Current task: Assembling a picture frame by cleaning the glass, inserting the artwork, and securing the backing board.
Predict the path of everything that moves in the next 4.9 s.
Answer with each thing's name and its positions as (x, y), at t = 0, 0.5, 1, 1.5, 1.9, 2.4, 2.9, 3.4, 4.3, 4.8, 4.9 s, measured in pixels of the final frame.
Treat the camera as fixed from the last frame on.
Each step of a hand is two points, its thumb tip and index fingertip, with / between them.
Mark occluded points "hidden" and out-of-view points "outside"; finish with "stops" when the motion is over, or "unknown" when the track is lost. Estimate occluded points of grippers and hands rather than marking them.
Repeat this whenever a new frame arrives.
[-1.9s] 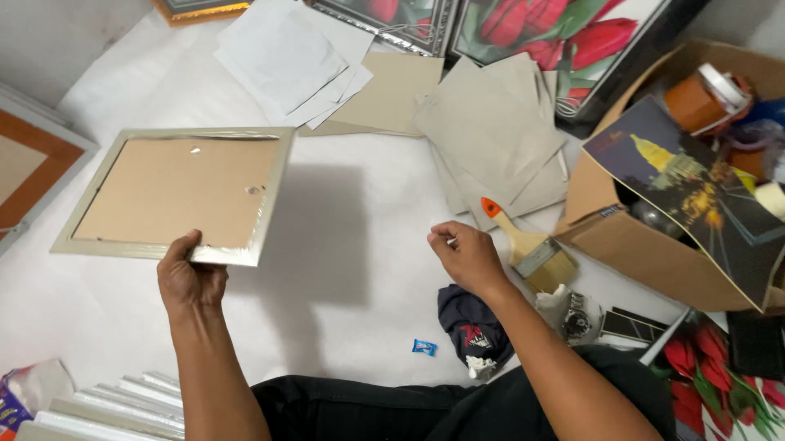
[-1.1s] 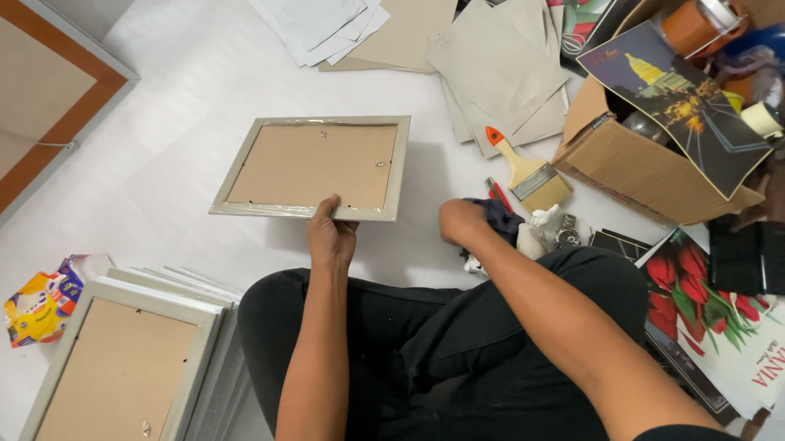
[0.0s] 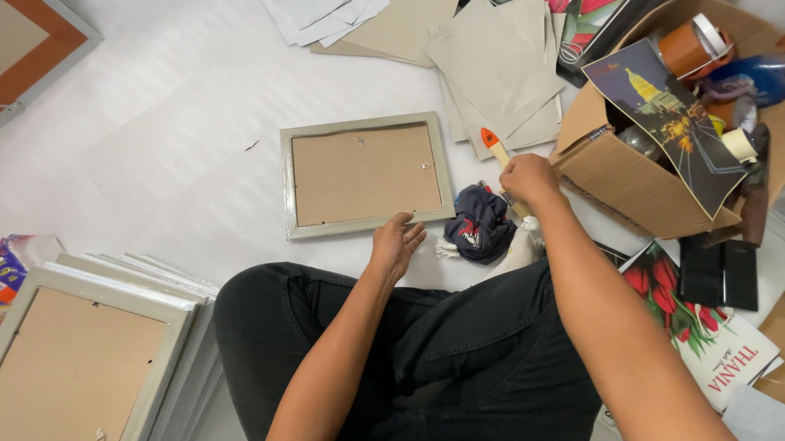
grey-green picture frame: (365, 175) (362, 164) (362, 164) (362, 164) (362, 164) (362, 164) (361, 158) (366, 160) (376, 158) (383, 152) (388, 152)
brown backing board: (365, 174) (362, 164) (362, 164) (362, 164) (362, 164) (362, 164) (363, 157) (367, 160) (376, 158) (383, 152) (388, 152)
red utility knife: (487, 189) (486, 193) (498, 149) (456, 142) (451, 132) (444, 184) (306, 142) (302, 216) (483, 191) (477, 205) (468, 189)
dark navy cloth: (478, 225) (476, 236) (484, 244) (493, 236) stops
left hand: (412, 212)/(396, 223) (471, 262)/(467, 247) (458, 260)/(457, 234) (462, 240)/(454, 226) (468, 242)/(465, 233) (263, 140)/(248, 133) (313, 185)/(314, 184) (317, 185)/(317, 181) (325, 195)/(311, 178) (324, 183)/(311, 173) (329, 180)/(314, 172)
right hand: (508, 180)/(505, 180) (484, 208)/(501, 199) (494, 163)/(499, 150) (456, 151)/(449, 128) (452, 141)/(446, 122) (445, 196)/(448, 186) (314, 150)/(312, 136) (323, 224)/(324, 212) (513, 186)/(497, 189) (492, 206)/(498, 212) (483, 197)/(493, 205)

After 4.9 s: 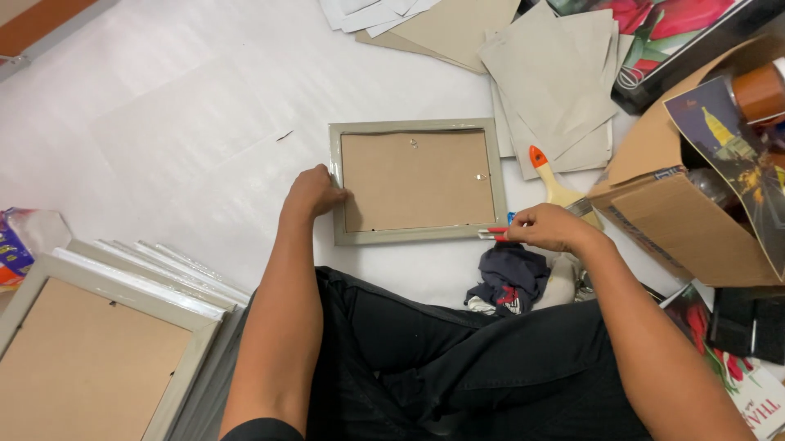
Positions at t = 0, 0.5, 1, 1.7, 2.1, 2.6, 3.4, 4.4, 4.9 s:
grey-green picture frame: (417, 181) (422, 178) (424, 177) (423, 179) (423, 182) (422, 181) (425, 187) stops
brown backing board: (417, 181) (422, 178) (424, 177) (422, 178) (423, 181) (422, 179) (424, 190) (434, 194) (439, 189)
red utility knife: (500, 234) (535, 211) (533, 225) stops
left hand: (344, 197)/(327, 184) (354, 189)/(333, 192) (356, 190)/(336, 189) (356, 189)/(332, 188) (356, 194)/(334, 189) (356, 188)/(332, 189) (345, 185)/(334, 187) (352, 191)/(348, 189) (348, 187)/(349, 183)
right hand: (509, 237)/(516, 243) (528, 220)/(545, 220) (481, 241)/(477, 224) (493, 174)/(509, 168) (498, 176)/(508, 177) (494, 172)/(507, 165) (495, 186)/(493, 187) (501, 185)/(507, 190) (500, 175)/(513, 181)

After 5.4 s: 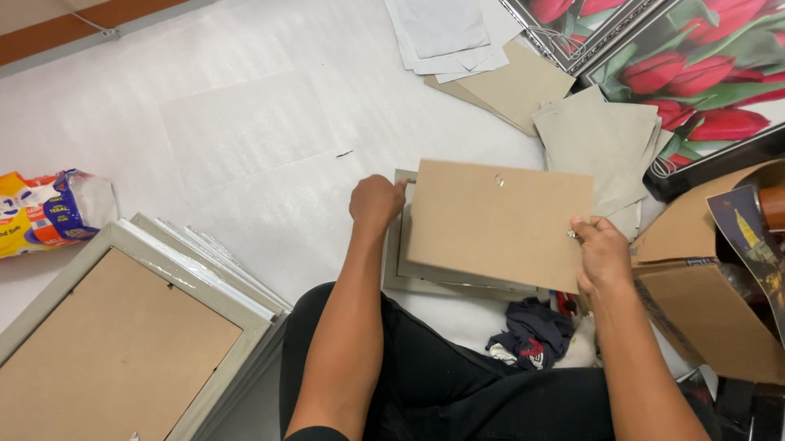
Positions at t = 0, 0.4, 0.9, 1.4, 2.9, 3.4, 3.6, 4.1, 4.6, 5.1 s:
grey-green picture frame: (464, 239) (467, 245) (467, 260) (467, 252) (467, 249) (473, 232) (477, 224) (473, 228) (480, 239) (481, 234)
brown backing board: (497, 225) (421, 120) (316, 184) (336, 175) stops
grey paper insert: hidden (462, 246) (462, 246) (462, 246) (462, 246) (471, 231) (477, 222) (464, 226) (514, 204) (610, 184)
clear plastic wrap: hidden hidden (458, 253) (465, 248) (478, 358) (488, 319) stops
left hand: (403, 185)/(385, 198) (362, 146)/(360, 150) (349, 213)/(295, 230) (433, 258)/(415, 229) (402, 244)/(374, 227) (412, 214)/(385, 201) (417, 209)/(385, 197) (429, 210)/(401, 196) (434, 214)/(407, 199) (435, 216)/(408, 202)
right hand: (577, 219)/(580, 224) (576, 197)/(579, 196) (486, 289)/(533, 286) (480, 280)/(492, 275) (527, 330)/(512, 310) (521, 271)/(537, 252) (531, 258)/(540, 241) (495, 260)/(508, 246) (559, 229)/(557, 229) (598, 245)/(594, 244)

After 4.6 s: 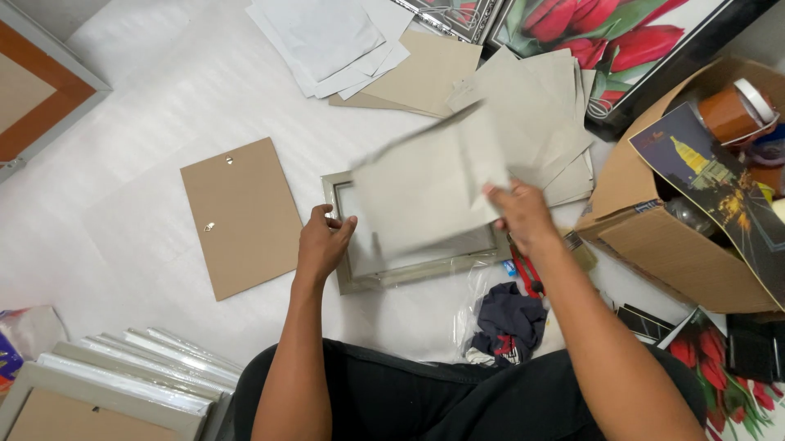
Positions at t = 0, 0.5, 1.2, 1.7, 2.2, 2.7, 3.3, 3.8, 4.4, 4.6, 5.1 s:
grey-green picture frame: (415, 227) (415, 220) (417, 216) (416, 214) (421, 209) (432, 208) (421, 209) (422, 205) stops
grey paper insert: (429, 181) (529, 123) (517, 123) stops
paintbrush with orange tip: (574, 249) (574, 249) (561, 238) (553, 231) (561, 238) (369, 222) (469, 202) (410, 200) (339, 190) (369, 177) (416, 158)
left hand: (354, 219)/(330, 212) (356, 221)/(332, 214) (358, 214)/(335, 207) (360, 213)/(336, 205) (359, 233)/(326, 217) (363, 240)/(347, 224) (353, 238)/(345, 227) (350, 238)/(346, 227) (352, 240)/(346, 223) (353, 239)/(346, 222) (358, 239)/(348, 219)
right hand: (489, 188)/(489, 188) (546, 186)/(543, 186) (522, 241)/(527, 243) (559, 241)/(574, 227) (573, 247)/(587, 231) (386, 230)/(395, 212) (482, 215)/(496, 214) (433, 202)/(446, 210) (375, 196)/(382, 201) (396, 177)/(408, 178) (437, 167)/(449, 162)

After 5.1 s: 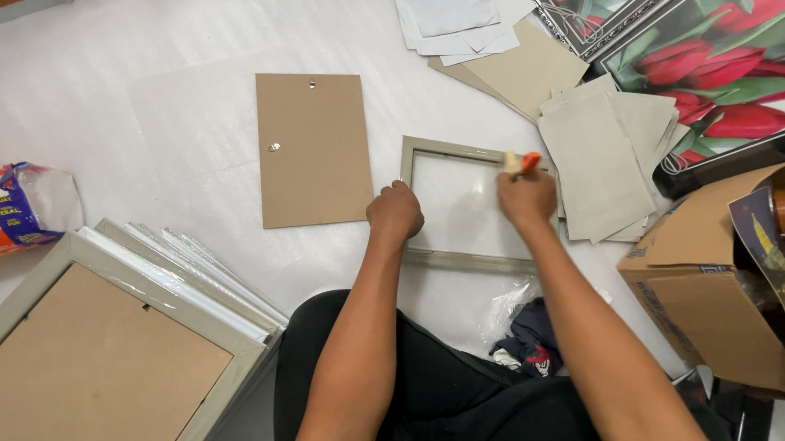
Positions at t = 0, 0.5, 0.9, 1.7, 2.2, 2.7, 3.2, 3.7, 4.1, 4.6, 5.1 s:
grey-green picture frame: (478, 205) (477, 204) (474, 204) (468, 200) (471, 196) (471, 199) (473, 203) (464, 213) (456, 208) stops
paintbrush with orange tip: (518, 164) (533, 177) (488, 193) (518, 218) (513, 220) (454, 219) (557, 195) (467, 163) (600, 261) (586, 283) (574, 287)
left hand: (403, 217)/(395, 194) (400, 212)/(390, 192) (399, 210)/(389, 191) (393, 207)/(388, 196) (393, 203)/(388, 191) (394, 204)/(387, 190) (396, 206)/(388, 192) (391, 210)/(383, 200) (397, 207)/(378, 196) (392, 198)/(373, 194) (390, 198)/(374, 190)
right hand: (507, 178)/(514, 177) (528, 182)/(534, 186) (476, 207)/(480, 210) (505, 229)/(516, 229) (507, 227)/(516, 227) (440, 226)/(444, 231) (551, 206)/(566, 211) (453, 172)/(458, 171) (590, 262)/(607, 246) (581, 278)/(579, 280) (571, 315)/(570, 308)

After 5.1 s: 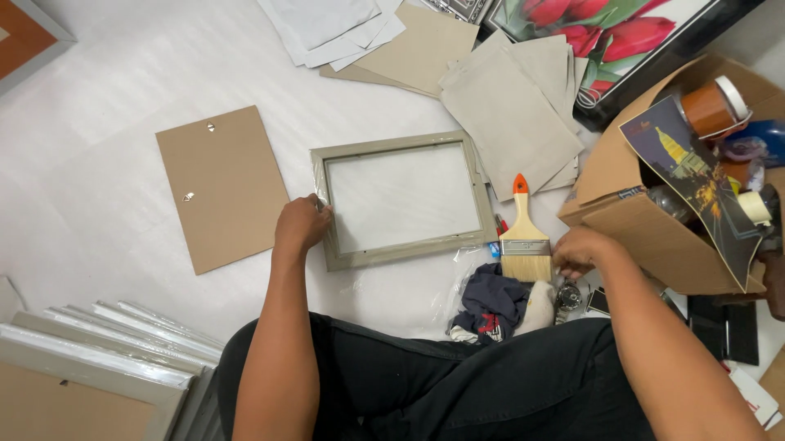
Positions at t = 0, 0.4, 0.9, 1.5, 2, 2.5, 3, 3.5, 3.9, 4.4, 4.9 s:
crumpled white tissue: hidden (501, 218) (439, 213) (444, 215) (434, 139) (434, 205) (429, 193) (414, 169) (417, 232) (398, 179) (398, 212)
left hand: (328, 210)/(317, 207) (336, 212)/(311, 198) (443, 223)/(432, 205) (445, 214)/(447, 212) (426, 143)/(427, 146) (437, 206)/(436, 206) (435, 195)/(430, 194) (415, 172)/(410, 171) (418, 233)/(413, 233) (400, 183)/(394, 182) (401, 217)/(394, 217)
right hand: (557, 266)/(557, 259) (512, 215)/(518, 206) (443, 212)/(447, 207) (539, 164)/(533, 158) (565, 153)/(554, 154) (546, 174)/(537, 174) (529, 182)/(519, 181) (521, 183)/(510, 186) (476, 223)/(458, 214) (457, 251)/(449, 254) (454, 251)/(449, 254)

